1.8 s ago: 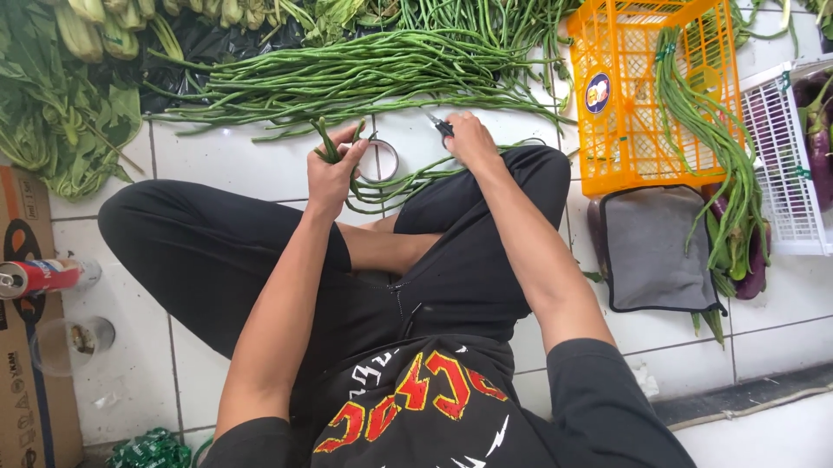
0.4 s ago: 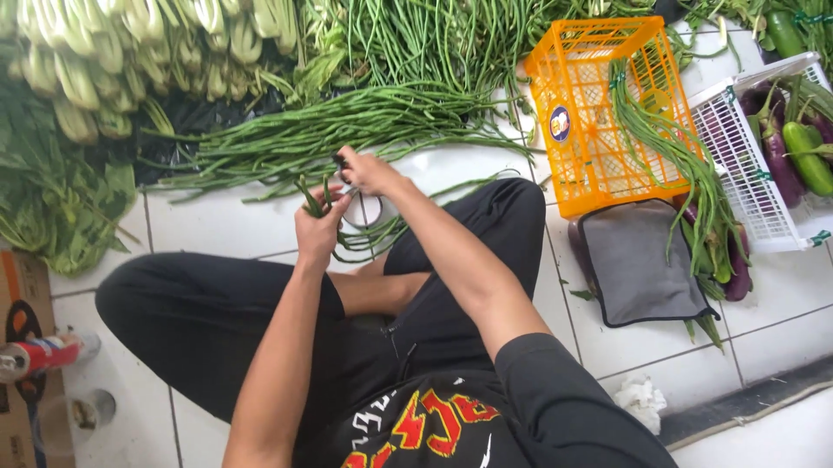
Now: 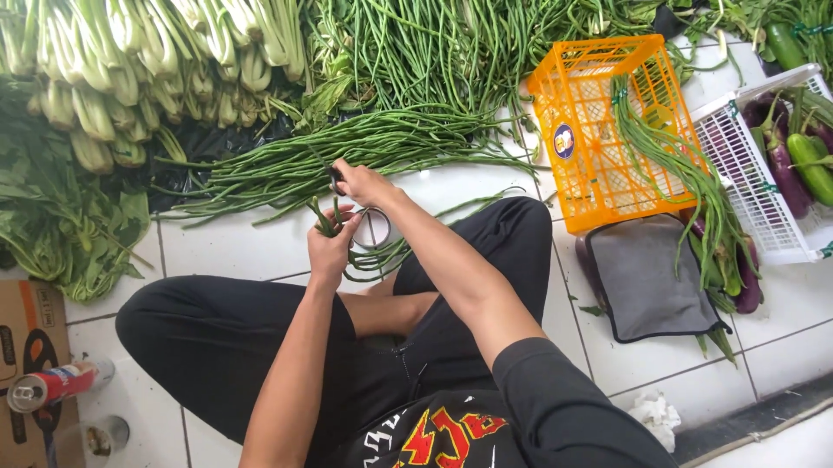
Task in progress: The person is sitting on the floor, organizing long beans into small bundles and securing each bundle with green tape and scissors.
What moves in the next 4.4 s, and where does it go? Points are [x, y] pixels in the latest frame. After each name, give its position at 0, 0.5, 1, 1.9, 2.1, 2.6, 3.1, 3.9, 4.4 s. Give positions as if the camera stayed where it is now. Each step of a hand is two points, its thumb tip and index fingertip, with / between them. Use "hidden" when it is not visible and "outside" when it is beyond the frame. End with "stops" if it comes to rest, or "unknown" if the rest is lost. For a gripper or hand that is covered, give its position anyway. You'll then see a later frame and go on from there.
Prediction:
scissors with black and orange handles: [335, 178] [328, 181] [463, 163] [395, 203] [389, 202] [382, 204] [384, 204] [388, 205] [377, 218]
left hand: [358, 218]/[350, 208] [356, 212]/[348, 205] [360, 209]/[353, 205] [373, 219]/[368, 216] [376, 225]/[370, 218] [383, 236]/[381, 229] [387, 236]/[383, 227] [351, 211]/[352, 203] [347, 210]/[348, 206]
right hand: [338, 188]/[336, 173] [330, 192]/[323, 178] [463, 181]/[465, 164] [394, 213]/[391, 189] [384, 221]/[387, 202] [377, 221]/[378, 199] [379, 218]/[382, 197] [377, 226]/[387, 204] [379, 240]/[375, 218]

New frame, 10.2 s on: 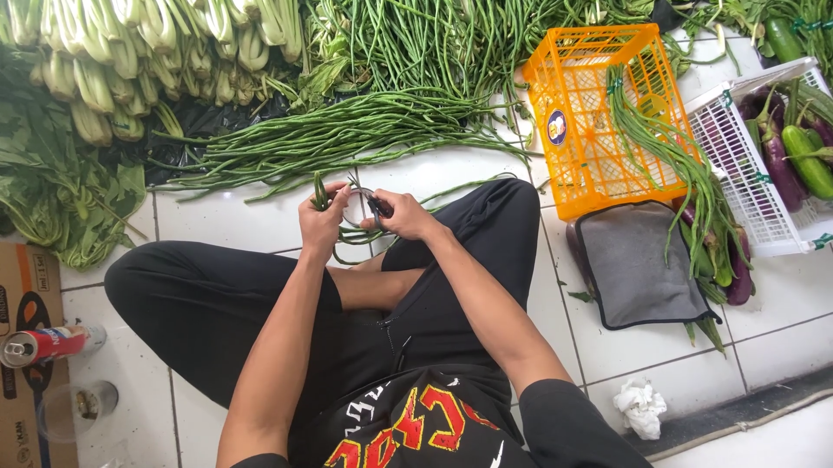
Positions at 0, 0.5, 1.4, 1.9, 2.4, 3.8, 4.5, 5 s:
small bunch of long green beans: [358, 235] [359, 235] [360, 237] [360, 238] [360, 238] [364, 236] [372, 238] [375, 237]
scissors with black and orange handles: [372, 200] [372, 202] [372, 204] [372, 205] [372, 204] [384, 193] [394, 183] [395, 183]
left hand: [347, 190]/[345, 185] [345, 189]/[343, 185] [348, 192]/[346, 188] [347, 193]/[348, 189] [344, 192]/[348, 189] [336, 189]/[341, 187] [356, 195]/[366, 205] [369, 207]/[375, 202]
right hand: [361, 227]/[374, 213] [361, 227]/[374, 215] [360, 230]/[375, 216] [360, 231]/[374, 218] [362, 232]/[372, 217] [366, 211]/[377, 204] [370, 201]/[376, 186] [371, 197]/[376, 178]

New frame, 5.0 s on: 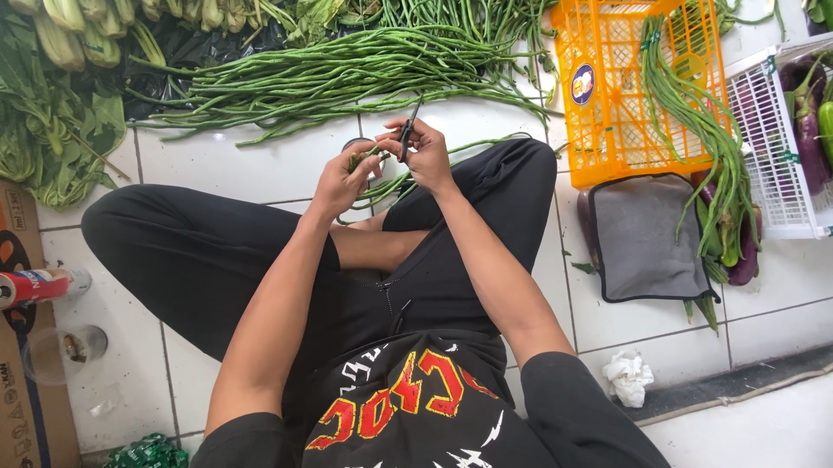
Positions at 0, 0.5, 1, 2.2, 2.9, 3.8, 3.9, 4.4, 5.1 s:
scissors with black and orange handles: [406, 131] [407, 136] [387, 152] [381, 160] [384, 163] [397, 147] [406, 137] [400, 145] [387, 154]
left hand: [375, 157]/[381, 151] [364, 150]/[375, 147] [379, 166]/[383, 140] [360, 143]/[369, 163] [358, 147]/[367, 158] [354, 145]/[364, 141] [348, 140]/[361, 138] [349, 140]/[357, 130] [349, 140]/[356, 133]
right hand: [377, 145]/[385, 124] [377, 144]/[390, 126] [368, 157]/[373, 138] [374, 189]/[389, 173] [375, 192]/[392, 177] [379, 171]/[399, 159] [385, 159]/[402, 150] [378, 162]/[389, 154] [373, 180]/[385, 169]

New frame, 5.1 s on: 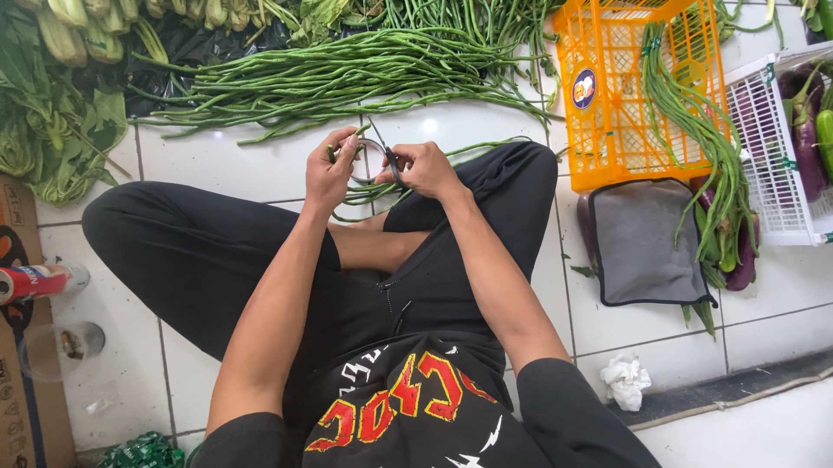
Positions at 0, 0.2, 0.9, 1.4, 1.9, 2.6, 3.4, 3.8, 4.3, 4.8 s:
right hand: [375, 180]/[387, 169] [374, 181]/[389, 171] [374, 178]/[391, 169] [373, 183]/[391, 173] [373, 187]/[389, 174] [372, 189]/[389, 175] [371, 189]/[389, 176] [371, 188]/[389, 176] [371, 189]/[390, 177] [380, 166]/[401, 157]

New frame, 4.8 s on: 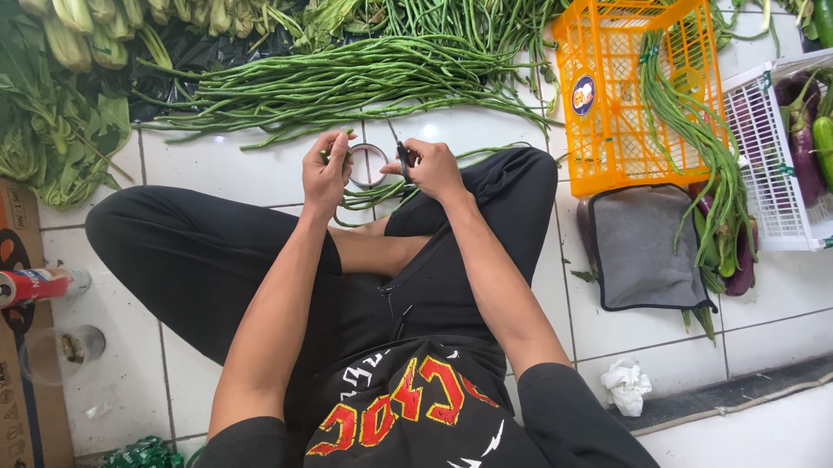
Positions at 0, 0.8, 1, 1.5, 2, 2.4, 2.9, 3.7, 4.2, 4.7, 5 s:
small bunch of long green beans: [371, 196] [365, 193] [366, 190] [369, 188] [373, 187] [374, 187] [371, 190] [364, 187] [362, 190] [363, 189] [341, 190]
scissors with black and orange handles: [401, 151] [429, 139] [436, 134] [439, 130] [428, 134] [436, 128] [353, 128] [452, 139] stops
left hand: [340, 136]/[352, 137] [333, 129]/[342, 129] [339, 131]/[337, 120] [370, 143]/[342, 121] [369, 141]/[346, 123] [364, 143]/[350, 127] [368, 137]/[356, 139] [350, 129]/[337, 131] [345, 130]/[335, 131] [320, 122]/[329, 132] [291, 119]/[314, 129]
right hand: [382, 170]/[402, 161] [445, 146]/[445, 143] [452, 144]/[452, 139] [455, 138]/[457, 136] [444, 146]/[447, 139] [445, 143]/[441, 130] [356, 148]/[373, 148] [426, 130]/[427, 124] [395, 123]/[398, 124] outside [334, 216]/[343, 208]

